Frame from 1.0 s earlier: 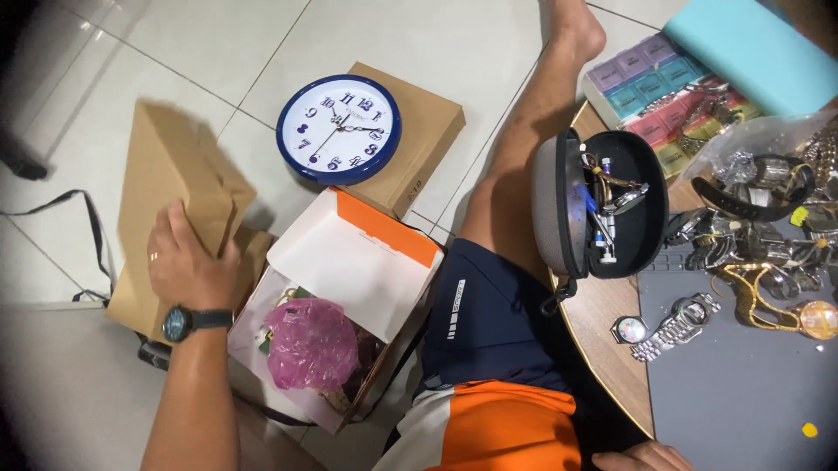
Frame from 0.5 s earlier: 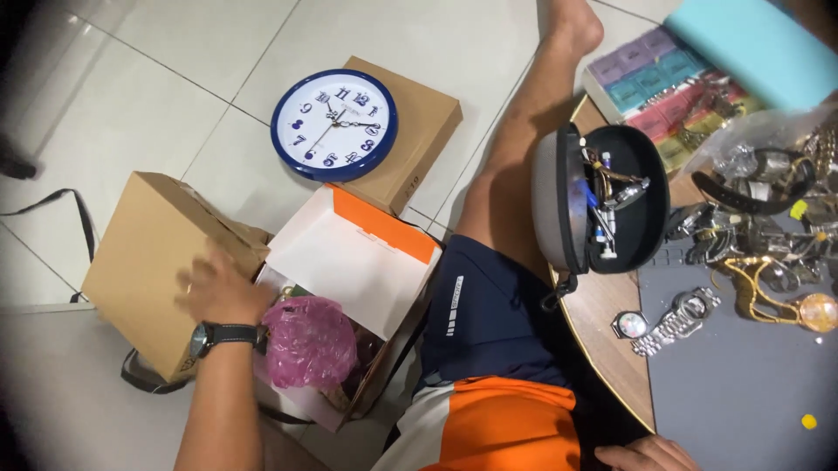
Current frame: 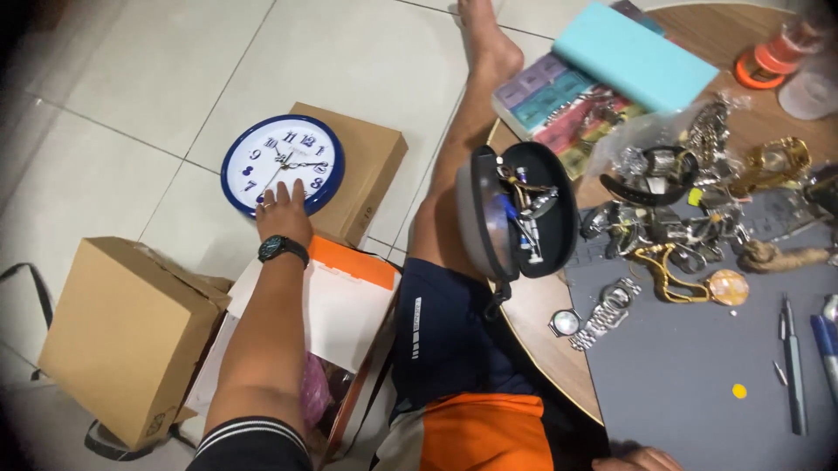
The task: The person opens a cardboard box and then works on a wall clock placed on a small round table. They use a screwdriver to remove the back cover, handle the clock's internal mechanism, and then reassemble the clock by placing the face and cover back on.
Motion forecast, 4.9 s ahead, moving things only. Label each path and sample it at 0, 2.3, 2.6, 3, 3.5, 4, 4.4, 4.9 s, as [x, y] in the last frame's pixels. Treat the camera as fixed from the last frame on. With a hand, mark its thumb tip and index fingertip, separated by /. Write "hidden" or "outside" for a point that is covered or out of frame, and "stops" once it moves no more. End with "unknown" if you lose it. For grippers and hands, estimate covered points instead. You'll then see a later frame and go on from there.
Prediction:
round wall clock with black back: [283, 165] hidden [588, 423] [621, 428] [677, 441] stops
slim dark gray screwdriver: [794, 366] [793, 342] outside outside [711, 432] [694, 444] [783, 453] outside
small metal screwdriver bit: [784, 301] [766, 284] [795, 291] [835, 302] [637, 364] [642, 391] [696, 328] hidden
right hand: [600, 463]/[591, 461] outside outside outside outside outside outside outside

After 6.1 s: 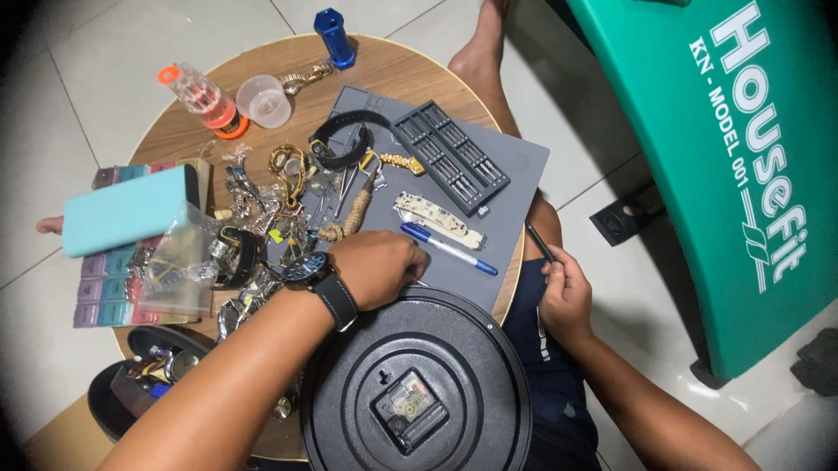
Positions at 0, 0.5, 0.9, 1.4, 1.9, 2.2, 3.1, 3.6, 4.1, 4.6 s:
slim dark gray screwdriver: [541, 246] [538, 246] [545, 240] [544, 241] [543, 245] [515, 272] [373, 409] [385, 403] [400, 341] [298, 306]
small metal screwdriver bit: [420, 283] [422, 287] hidden hidden hidden hidden [320, 408] hidden hidden hidden
left hand: [409, 284]/[406, 284] [410, 286]/[410, 285] [406, 258]/[396, 253] [368, 196]/[367, 192] [403, 253]/[402, 249] [382, 259]/[388, 227] [299, 413]/[304, 405] [323, 410]/[315, 401] [320, 419]/[304, 383] [372, 448]/[360, 392]
right hand: [558, 265]/[548, 246] [558, 264]/[546, 246] [565, 263]/[552, 244] [563, 262]/[550, 244] [561, 265]/[550, 246] [606, 265]/[600, 245] [457, 412]/[413, 397] [453, 395]/[426, 386] [413, 351]/[409, 331] [287, 315]/[297, 307]

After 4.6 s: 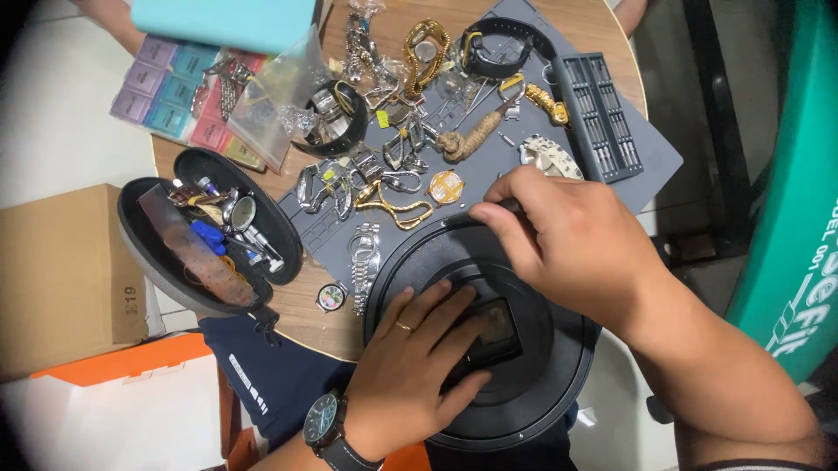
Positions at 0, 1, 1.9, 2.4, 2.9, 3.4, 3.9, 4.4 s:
slim dark gray screwdriver: [504, 205] hidden [449, 225] [460, 217] [438, 221] [441, 217] stops
small metal screwdriver bit: hidden hidden hidden hidden [512, 96] [553, 74] hidden hidden
left hand: [485, 375]/[487, 318] [489, 428]/[520, 405] [459, 254]/[441, 174] [460, 230]/[480, 196] [462, 230]/[471, 203] stops
right hand: [484, 210]/[500, 207] [459, 191]/[513, 194] [468, 225]/[470, 133] [504, 201]/[495, 194] [567, 105]/[551, 90] [599, 70]/[588, 79] [591, 83]/[576, 60] [523, 143]/[525, 134]

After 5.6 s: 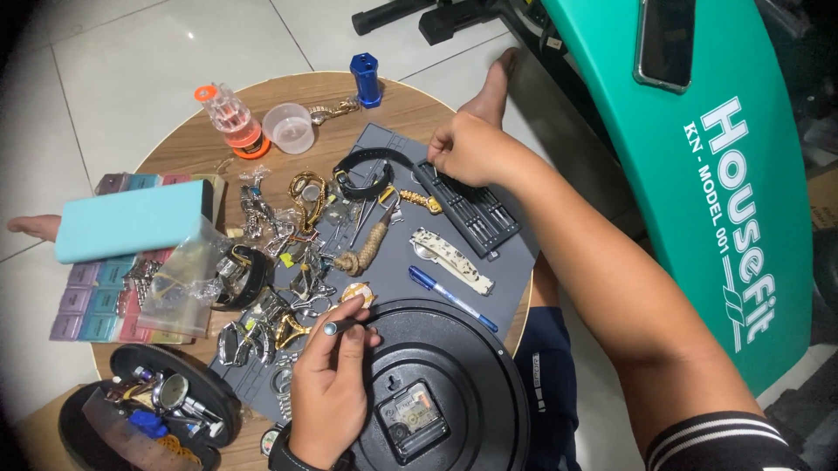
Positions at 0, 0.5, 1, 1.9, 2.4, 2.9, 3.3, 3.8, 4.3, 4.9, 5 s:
round wall clock with black back: [416, 408] [416, 408] [416, 408] [416, 408] [412, 407] [408, 404] [407, 395] [398, 375] [386, 358] [382, 363] [381, 364]
slim dark gray screwdriver: [337, 327] [343, 324] [336, 324] [332, 327] [334, 319] [333, 299] [328, 287] [319, 266] [301, 255] [314, 253] [303, 264]
dark gray screwdriver bit case: [467, 205] [467, 205] [459, 202] [453, 145] [461, 160] stops
left hand: [358, 332]/[367, 304] [358, 329]/[367, 303] [354, 329]/[364, 303] [356, 331]/[365, 304] [354, 329]/[362, 300] [349, 316]/[357, 285] [341, 302]/[346, 272] [329, 288]/[332, 258] [311, 274]/[313, 247] [318, 282]/[318, 256] [314, 289]/[318, 258]
right hand: [443, 161]/[436, 166] [472, 178]/[449, 171] [467, 177]/[434, 166] [461, 174]/[455, 110] outside/[467, 383] outside/[465, 433] outside/[467, 408] outside/[460, 389] [474, 438]/[458, 365] [364, 321]/[343, 249] [305, 299]/[272, 235]

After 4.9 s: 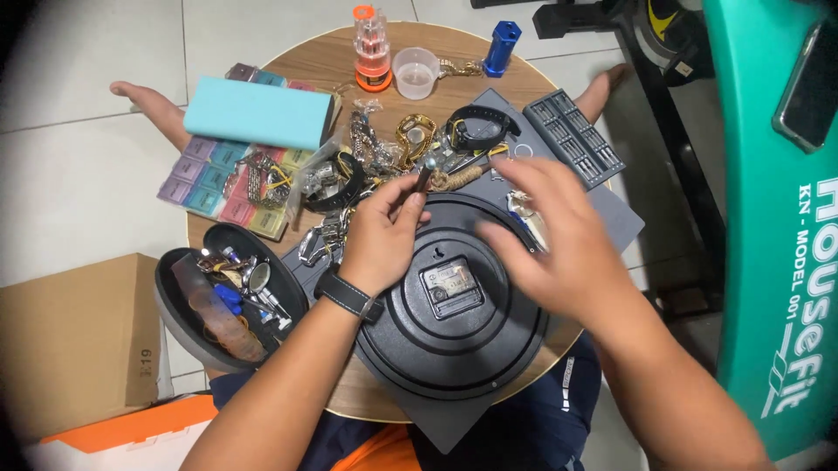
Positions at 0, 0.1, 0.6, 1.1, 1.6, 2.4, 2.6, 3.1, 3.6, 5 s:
round wall clock with black back: [452, 294] [452, 294] [446, 293] [461, 304] [473, 325] [443, 305] [446, 310] [453, 311] stops
slim dark gray screwdriver: [424, 177] [428, 178] [437, 163] [463, 177] [440, 215] [435, 188] [432, 184] [407, 178] [402, 186] [404, 188]
left hand: [421, 203]/[425, 181] [417, 208]/[427, 182] [370, 382]/[361, 350] [390, 369]/[376, 324] [403, 388]/[394, 353] [366, 328]/[335, 271] [367, 329]/[343, 284] [352, 301]/[348, 275] [371, 229]/[378, 191] [407, 213]/[409, 198]
right hand: [485, 238]/[496, 165] [436, 204]/[434, 136] [433, 178]/[429, 144] [472, 170]/[478, 133] [443, 219]/[436, 179] [425, 195]/[426, 153] [426, 199]/[426, 153] [400, 189]/[395, 157] [394, 191]/[410, 158] [400, 190]/[399, 160]

